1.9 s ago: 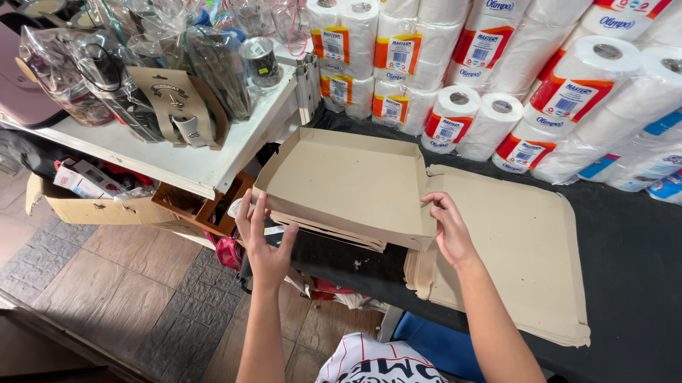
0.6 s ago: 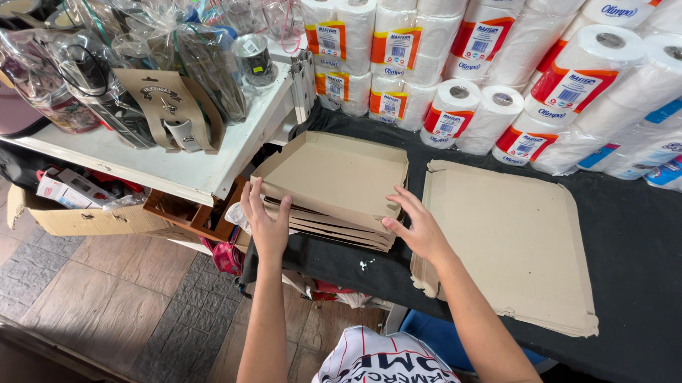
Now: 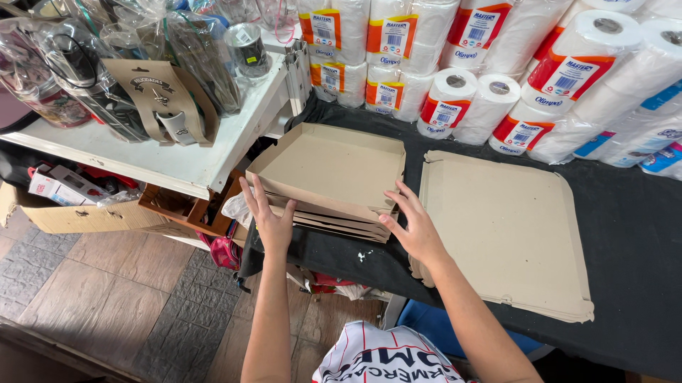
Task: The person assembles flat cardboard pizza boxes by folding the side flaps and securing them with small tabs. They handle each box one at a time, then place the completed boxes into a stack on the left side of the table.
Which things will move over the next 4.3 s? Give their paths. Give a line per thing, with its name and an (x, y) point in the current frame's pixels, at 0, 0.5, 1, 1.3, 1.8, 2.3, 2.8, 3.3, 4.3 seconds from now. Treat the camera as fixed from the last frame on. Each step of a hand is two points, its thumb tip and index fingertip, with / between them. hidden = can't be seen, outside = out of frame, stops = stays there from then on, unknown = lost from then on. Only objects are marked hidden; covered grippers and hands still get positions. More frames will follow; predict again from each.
left hand: (298, 198)/(254, 175) (289, 203)/(259, 192) (282, 201)/(261, 193) (283, 199)/(263, 193) (288, 199)/(264, 195) (304, 207)/(273, 195) (387, 230)/(379, 215) (391, 229)/(391, 216) (379, 227)/(378, 211)
right hand: (378, 215)/(385, 191) (394, 221)/(407, 194) (393, 219)/(404, 200) (394, 216)/(404, 200) (395, 213)/(401, 194) (392, 212)/(398, 196) (400, 208)/(400, 193) (397, 209)/(399, 195) (383, 211)/(391, 196)

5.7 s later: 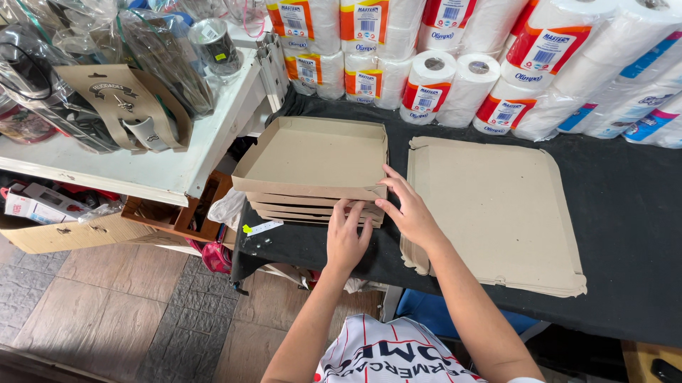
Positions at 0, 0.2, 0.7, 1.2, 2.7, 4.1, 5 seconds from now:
left hand: (369, 218)/(364, 202) (369, 220)/(364, 201) (370, 219)/(365, 199) (369, 217)/(366, 195) (341, 190)/(342, 167) (326, 192)/(339, 174) (334, 184)/(348, 169)
right hand: (376, 200)/(378, 184) (372, 200)/(373, 185) (371, 196)/(371, 184) (385, 187)/(384, 173) (377, 186)/(379, 164) (370, 195)/(371, 170) (386, 178)/(386, 156)

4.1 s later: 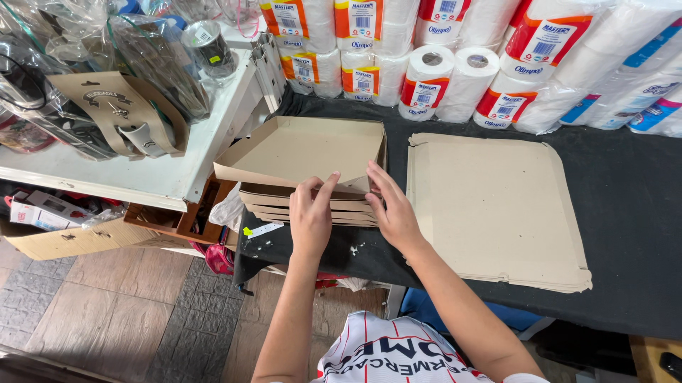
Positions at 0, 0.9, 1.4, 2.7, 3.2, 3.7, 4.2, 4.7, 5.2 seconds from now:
left hand: (322, 191)/(334, 173) (329, 183)/(343, 167) (325, 186)/(339, 168) (322, 197)/(344, 172) (343, 200)/(362, 173) (369, 196)/(363, 171) (370, 196)/(364, 172) (438, 247)/(426, 219) (445, 234)/(424, 218)
right hand: (366, 193)/(366, 168) (382, 176)/(382, 153) (388, 143)/(385, 135) (381, 135)/(380, 135) (384, 131)/(376, 125) (396, 157)/(393, 150) (441, 201)/(440, 185) (528, 232)/(539, 222) (559, 244)/(570, 235)

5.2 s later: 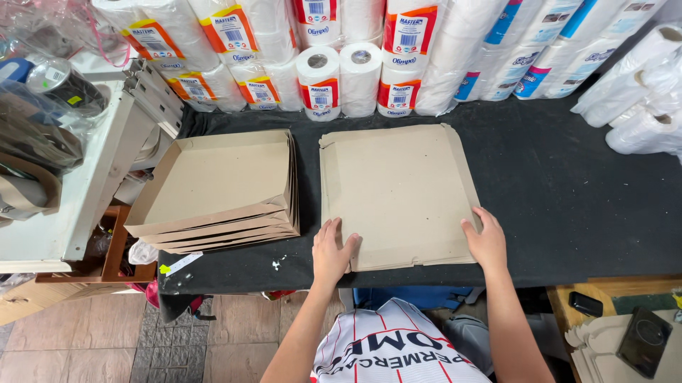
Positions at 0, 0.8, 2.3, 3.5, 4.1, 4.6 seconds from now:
cardboard pizza box sheet with flaps: (399, 195) (419, 196) (412, 203) (436, 200) (450, 198) (447, 194)
left hand: (356, 234)/(339, 220) (363, 236)/(339, 212) (322, 252)/(330, 233) (472, 269)/(475, 273) (488, 274)/(498, 272) (489, 264)/(500, 262)
right hand: (463, 221)/(473, 209) (499, 218)/(504, 203) (489, 232)/(478, 205) (499, 273)/(500, 269) (500, 273)/(505, 273) (515, 267)/(519, 256)

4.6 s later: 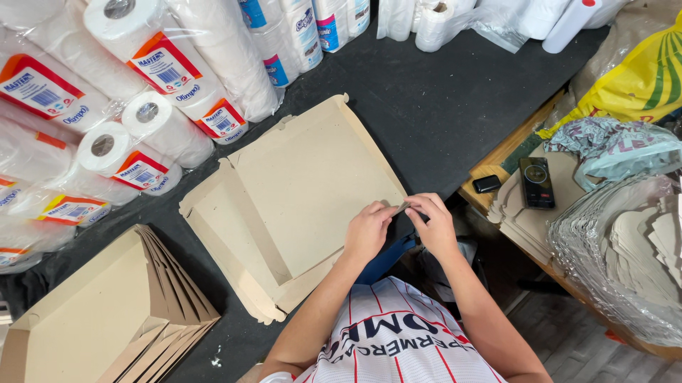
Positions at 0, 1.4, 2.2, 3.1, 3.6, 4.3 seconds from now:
cardboard pizza box sheet with flaps: (311, 191) (281, 198) (288, 196) (284, 196) (281, 200) (287, 199)
left hand: (390, 219)/(397, 211) (333, 271)/(333, 267) (352, 252)/(360, 249) (357, 243)/(357, 237) (340, 242)/(344, 239) (330, 263)/(328, 260)
right hand: (408, 208)/(405, 198) (368, 204)/(358, 186) (366, 255)/(369, 246) (360, 240)/(355, 237) (364, 226)/(359, 221) (357, 232)/(343, 219)

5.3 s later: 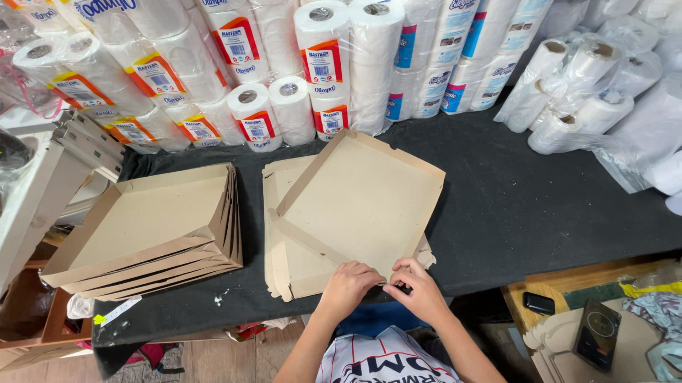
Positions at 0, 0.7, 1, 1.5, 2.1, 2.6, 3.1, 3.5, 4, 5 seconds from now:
cardboard pizza box sheet with flaps: (362, 204) (360, 199) (353, 203) (350, 198) (347, 200) (346, 199) (355, 196) (361, 196) (360, 197) (357, 205)
left hand: (377, 283)/(382, 283) (378, 271)/(385, 270) (389, 272)/(391, 270) (390, 266)/(389, 266) (392, 262)/(390, 263) (369, 263)/(373, 259) (309, 261)/(312, 263) (331, 278)/(335, 274) (341, 266)/(339, 265) (375, 277)/(377, 277)
right hand: (386, 288)/(392, 291) (391, 274)/(393, 263) (396, 271)/(396, 262) (396, 267)/(391, 260) (397, 264)/(393, 256) (407, 252)/(404, 245) (432, 232)/(427, 223) (364, 272)/(357, 257) (351, 280)/(355, 278) (392, 284)/(398, 288)

